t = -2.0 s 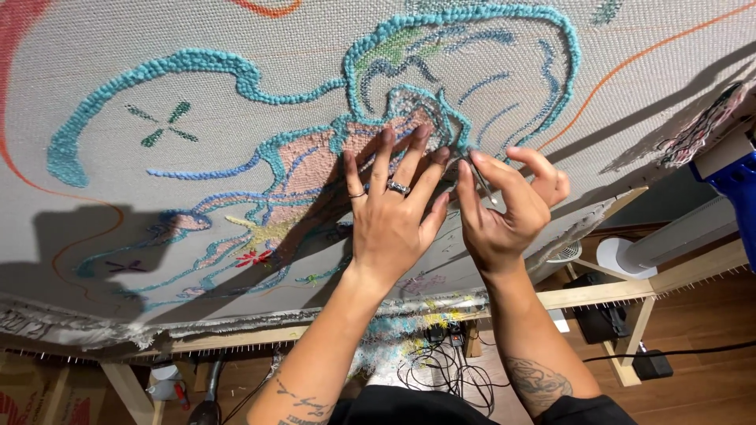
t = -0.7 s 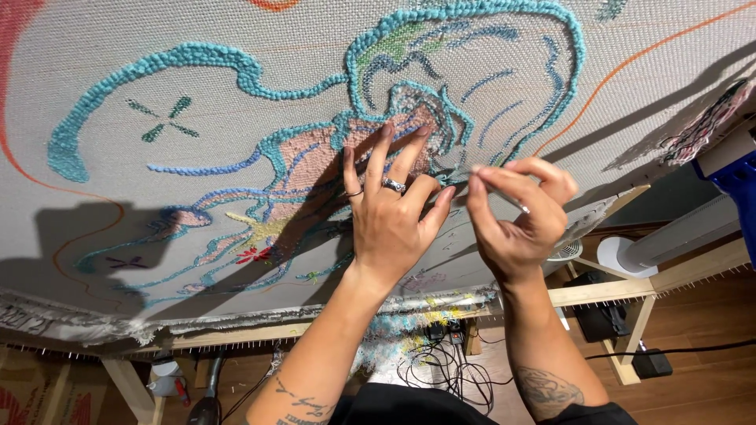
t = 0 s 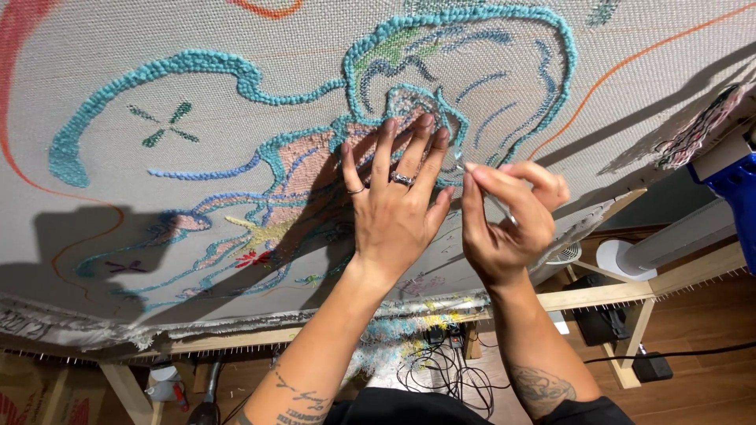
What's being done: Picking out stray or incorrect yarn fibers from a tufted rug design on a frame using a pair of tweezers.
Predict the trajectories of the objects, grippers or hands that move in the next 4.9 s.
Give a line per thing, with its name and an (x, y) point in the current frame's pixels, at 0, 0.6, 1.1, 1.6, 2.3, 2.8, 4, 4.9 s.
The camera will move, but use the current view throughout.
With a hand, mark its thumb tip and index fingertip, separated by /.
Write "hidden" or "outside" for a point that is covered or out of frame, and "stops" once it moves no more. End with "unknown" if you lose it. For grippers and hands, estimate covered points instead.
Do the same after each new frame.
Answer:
metal tweezers: (494, 198) (485, 192) (479, 176) (477, 187) (506, 209) (566, 183) (536, 175) (509, 177)
left hand: (452, 181)/(447, 131) (452, 186)/(449, 134) (451, 187)/(448, 132) (450, 191)/(448, 135) (453, 190)/(448, 138) (458, 183)/(455, 181) (466, 131)/(462, 135) (461, 160)/(459, 156)
right hand: (465, 172)/(471, 171) (462, 163)/(465, 164) (467, 147)/(469, 149) (461, 165)/(467, 162) (474, 189)/(482, 186) (529, 182)/(538, 169) (517, 163)/(521, 151) (492, 166)/(496, 157)

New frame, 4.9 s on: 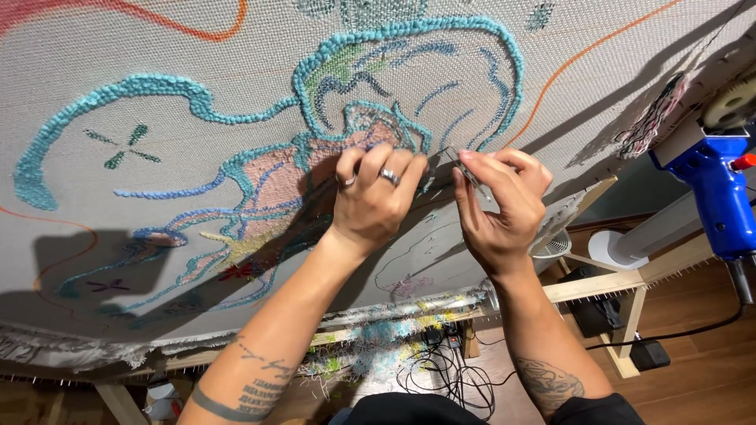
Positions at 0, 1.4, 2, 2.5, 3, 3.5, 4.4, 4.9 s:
metal tweezers: (470, 176) (440, 174) (442, 169) (443, 172) (470, 177) (480, 171) (449, 175) (449, 181)
left hand: (424, 162)/(424, 158) (411, 184)/(407, 163) stops
right hand: (455, 165)/(457, 157) (423, 155)/(428, 152) (428, 152)/(434, 147) (426, 151)/(432, 147) (447, 158)/(458, 154) (458, 150)/(467, 146) (426, 151)/(429, 148) (423, 162)/(426, 159)

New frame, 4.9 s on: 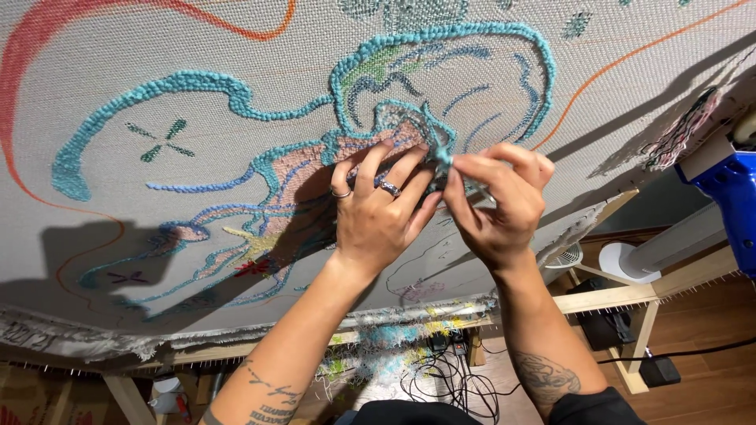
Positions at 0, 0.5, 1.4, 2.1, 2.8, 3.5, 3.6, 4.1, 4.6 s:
metal tweezers: (475, 184) (508, 170) (483, 168) (484, 174) (480, 169) (480, 171) (485, 179) (470, 173) (493, 168)
left hand: (437, 191)/(429, 170) (459, 155)/(467, 132) (452, 181)/(430, 171) (434, 174)/(423, 159) stops
right hand: (450, 164)/(453, 161) (490, 178)/(491, 177) (460, 152)/(468, 150) (464, 152)/(471, 150) (460, 151)/(466, 148) (458, 148)/(467, 146) (460, 163)/(469, 159) (450, 147)/(455, 144) (473, 154)/(485, 148)

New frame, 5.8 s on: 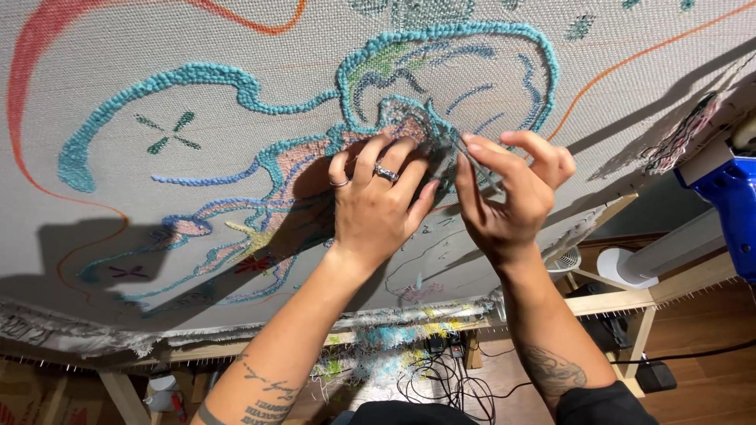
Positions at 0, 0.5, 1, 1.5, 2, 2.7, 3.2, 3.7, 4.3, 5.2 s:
metal tweezers: (478, 168) (477, 167) (529, 171) (481, 180) (484, 183) (477, 161) (477, 161) (472, 159) (470, 154) (471, 170)
turquoise yarn tuft: hidden hidden (484, 116) (439, 148) (443, 152) hidden hidden hidden hidden hidden
right hand: (458, 151)/(467, 147) (454, 148)/(466, 143) (509, 144)/(521, 145) (447, 161)/(458, 158) (451, 164)/(461, 157) (457, 140)/(460, 137) (457, 141)/(461, 136) (455, 138)/(457, 133) (451, 138)/(455, 132) (454, 148)/(449, 147)

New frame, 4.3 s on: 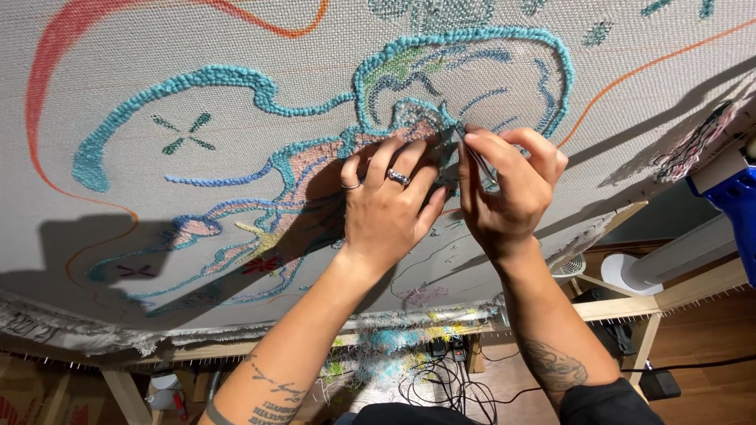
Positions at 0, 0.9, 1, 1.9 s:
metal tweezers: (478, 158) (480, 174) (486, 194) (484, 164)
right hand: (460, 141)/(464, 136) (463, 152)/(458, 151) (454, 170)/(457, 169) (467, 146)/(466, 136)

